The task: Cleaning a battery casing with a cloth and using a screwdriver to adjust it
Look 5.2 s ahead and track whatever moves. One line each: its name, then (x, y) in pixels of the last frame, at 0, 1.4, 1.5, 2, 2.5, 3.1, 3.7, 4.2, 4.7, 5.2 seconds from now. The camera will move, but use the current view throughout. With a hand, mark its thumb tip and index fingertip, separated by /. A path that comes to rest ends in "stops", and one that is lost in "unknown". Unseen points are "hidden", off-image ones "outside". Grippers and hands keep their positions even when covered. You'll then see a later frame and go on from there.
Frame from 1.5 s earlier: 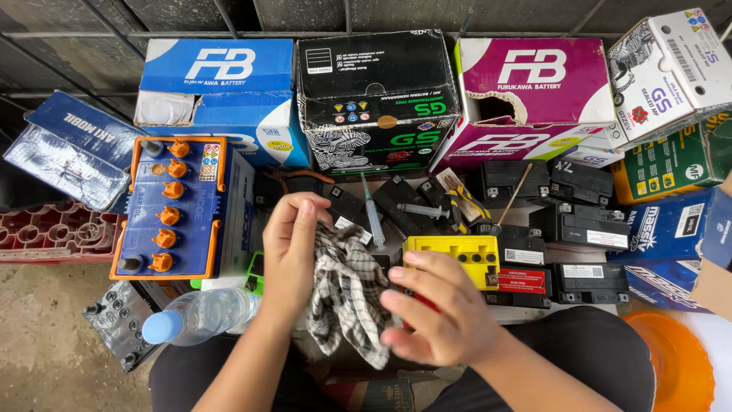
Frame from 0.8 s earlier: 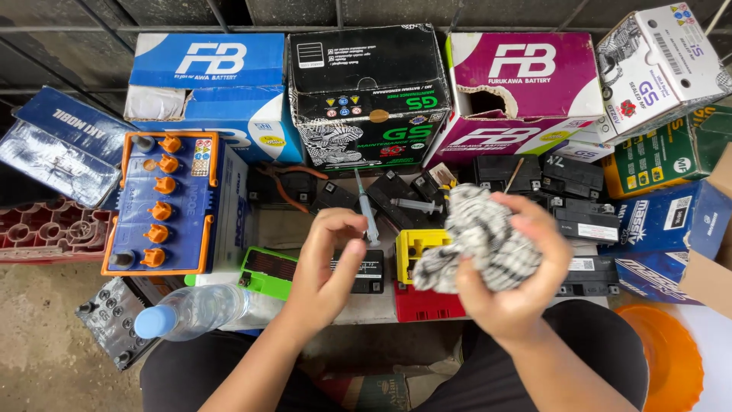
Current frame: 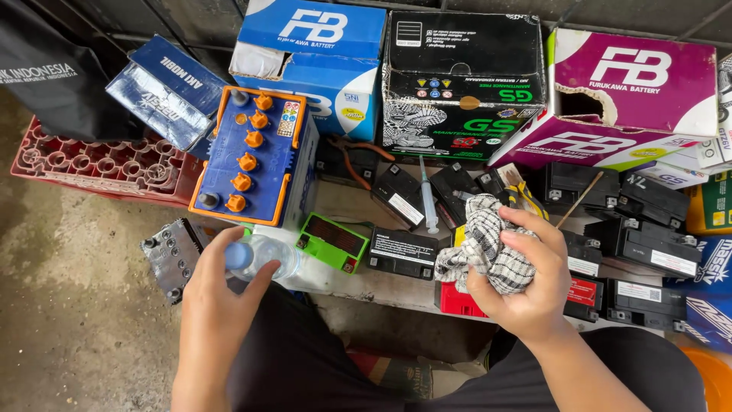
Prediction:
black and white checkered cloth: (486, 246) (478, 237) (477, 238) (468, 238) (467, 235) (508, 247) (531, 251) (548, 262) (550, 259) (558, 254)
left hand: (272, 265)/(241, 231) (351, 283)/(372, 224) (352, 286)/(369, 227) (358, 276)/(371, 220) (368, 264)/(391, 222) (405, 264)/(412, 232) (472, 284)/(487, 253) (475, 275)/(490, 257) (465, 278)/(489, 262) (457, 284)/(482, 265)
right hand: (479, 259)/(510, 237) (465, 254)/(495, 224) (465, 253)/(494, 225) (458, 252)/(486, 225) (460, 249)/(479, 222) (516, 251)/(523, 226) (520, 252)/(524, 234) (551, 250)/(551, 231) (557, 247)/(556, 227) (561, 244)/(560, 221)

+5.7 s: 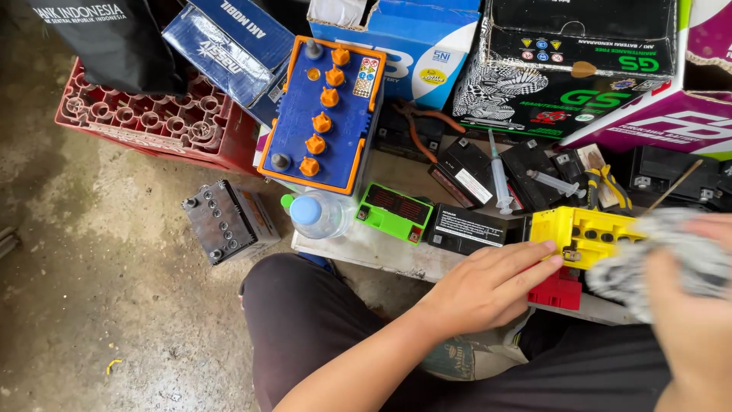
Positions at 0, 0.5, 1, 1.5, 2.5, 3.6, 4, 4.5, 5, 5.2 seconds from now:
black and white checkered cloth: (658, 261) (637, 248) (649, 246) (647, 244) (636, 236) (680, 255) (634, 250) (611, 253) (649, 283) (611, 284)
left hand: (526, 284)/(557, 261) (549, 270)/(580, 250) (550, 265)/(578, 252) (555, 263)/(580, 251) (550, 263)/(580, 253) (552, 262)/(582, 255) (549, 261)/(584, 254) (551, 259)/(582, 252) (548, 262)/(574, 254) (549, 263)/(574, 255)
right hand: (634, 251)/(644, 228) (641, 238)/(643, 213) (648, 239)/(651, 212) (641, 240)/(646, 212) (626, 235)/(635, 209) (692, 239)/(709, 215) (632, 245)/(644, 218) (599, 254)/(610, 226) (632, 286)/(650, 252) (604, 290)/(618, 253)

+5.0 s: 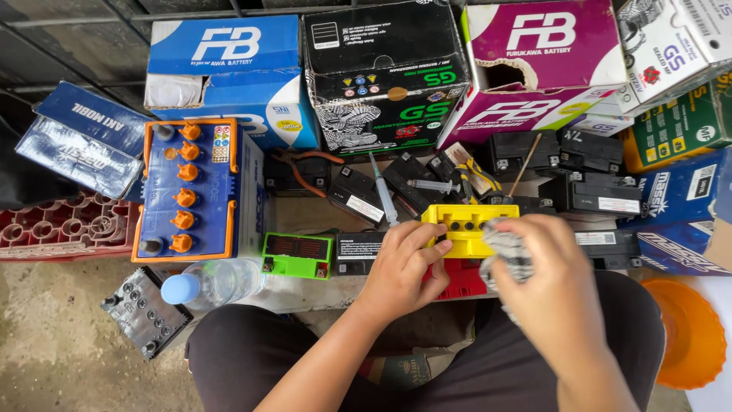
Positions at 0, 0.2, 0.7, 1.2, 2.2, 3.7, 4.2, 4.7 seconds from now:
black and white checkered cloth: (507, 254) (480, 264) (455, 273) (473, 254) (480, 252) (471, 263) (442, 291) (416, 318)
yellow Motobatt battery: (469, 228) (469, 228) (469, 228) (469, 228) (466, 226) (410, 236) (400, 239) (386, 266)
left hand: (435, 258)/(444, 247) (437, 259)/(445, 248) (442, 261)/(440, 250) (437, 258)/(446, 245) (443, 258)/(449, 245) (399, 231)/(413, 211) (372, 226)/(408, 222) (358, 249)/(396, 248)
right hand: (498, 260)/(498, 227) (478, 271)/(474, 236) (453, 278)/(452, 250) (469, 253)/(471, 230) (474, 251)/(474, 230) (476, 256)/(483, 232) (453, 293)/(454, 276) (426, 331)/(427, 305)

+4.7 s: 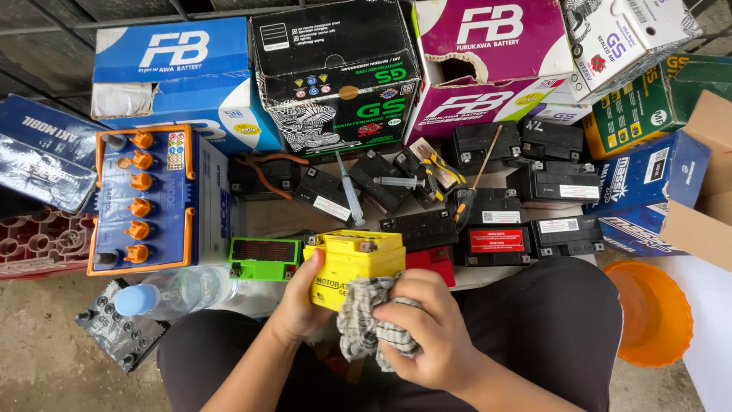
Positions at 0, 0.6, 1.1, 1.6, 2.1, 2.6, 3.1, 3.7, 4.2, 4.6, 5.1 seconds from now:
black and white checkered cloth: (372, 320) (390, 283) (379, 233) (436, 245) (375, 315) (395, 241) (416, 274) (387, 313) (390, 238) (398, 300) (385, 314)
yellow Motobatt battery: (355, 268) (330, 260) (312, 250) (311, 251) (317, 247) (314, 243) (301, 239) (313, 240) (316, 234) (314, 239) (347, 259)
left hand: (322, 253)/(362, 250) (291, 247)/(328, 239) (258, 239)/(295, 222) (257, 239)/(294, 223) (264, 235)/(306, 219) (248, 218)/(306, 214) (238, 223)/(293, 218) (255, 221)/(303, 210) (256, 219)/(308, 209) (254, 224)/(307, 210) (305, 244)/(340, 226)
right hand: (382, 333)/(383, 306) (409, 275)/(413, 262) (379, 264)/(373, 239) (438, 240)/(441, 222) (367, 315)/(366, 299) (396, 248)/(398, 231) (424, 264)/(422, 247) (373, 298)/(369, 280) (390, 251)/(394, 234) (404, 284)/(399, 275) (372, 310)/(375, 293)

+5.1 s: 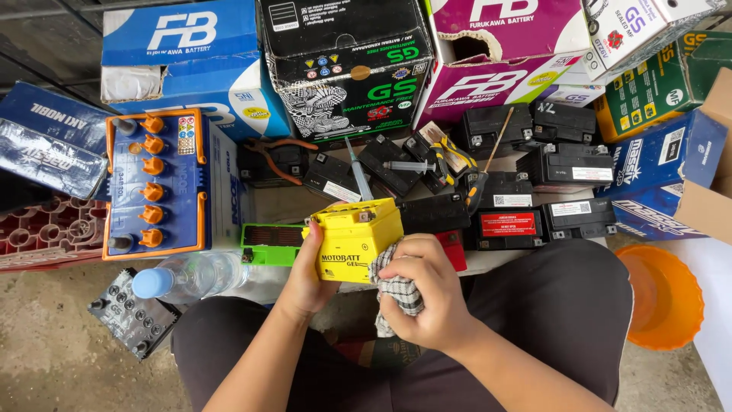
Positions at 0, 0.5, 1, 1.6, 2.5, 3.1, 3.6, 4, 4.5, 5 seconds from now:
black and white checkered cloth: (397, 291) (406, 288) (401, 295) (401, 281) (427, 267) (407, 265) (385, 283) (414, 218) (392, 258) (387, 252)
yellow Motobatt battery: (357, 239) (364, 246) (364, 241) (363, 243) (374, 260) (361, 243) (343, 225) (323, 224) (298, 229) (296, 273)
large syringe with long nozzle: (359, 176) (359, 176) (359, 176) (359, 176) (359, 176) (359, 176) (359, 176) (359, 176) (359, 176) (348, 164)
left hand: (315, 224)/(349, 208) (328, 227)/(361, 214) (327, 225)/(360, 210) (325, 222)/(363, 218) (345, 239)/(371, 219) (324, 222)/(361, 216) (285, 210)/(331, 201) (260, 209)/(302, 193) (231, 215)/(277, 198) (243, 269)/(278, 238)
right hand: (384, 287)/(387, 270) (397, 280)/(400, 267) (392, 288)/(394, 272) (400, 262)/(396, 255) (422, 246)/(422, 222) (411, 232)/(402, 219) (393, 271)/(396, 258) (415, 223)/(420, 206) (367, 207)/(378, 184) (363, 193)/(366, 183)

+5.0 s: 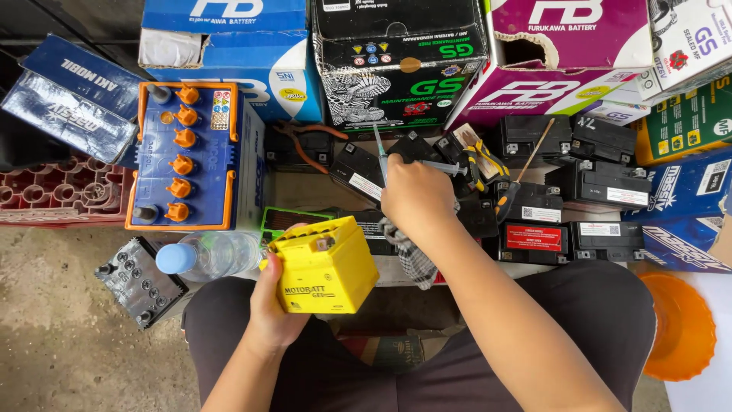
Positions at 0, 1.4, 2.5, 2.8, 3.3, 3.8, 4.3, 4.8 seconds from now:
black and white checkered cloth: (412, 254) (459, 268) (427, 286) (443, 252) (447, 258) (440, 265) (466, 273) (459, 263)
yellow Motobatt battery: (324, 267) (350, 262) (382, 241) (391, 257) (395, 258) (398, 233) (412, 260) (379, 251)
large syringe with long nozzle: (383, 160) (340, 180) stops
left hand: (273, 257)/(308, 229) (302, 240)/(335, 226) (340, 221)/(377, 210) (347, 220)/(388, 224) (352, 223)/(390, 225) (363, 223)/(394, 212) (379, 276)/(396, 206) (326, 236)/(374, 201)
right hand: (394, 191)/(398, 181) (468, 207)/(457, 209) (437, 289)/(437, 257) (433, 252)/(442, 227) (437, 253)/(442, 233) (421, 265)/(458, 227) (456, 242)/(458, 230) (453, 248)/(490, 226)

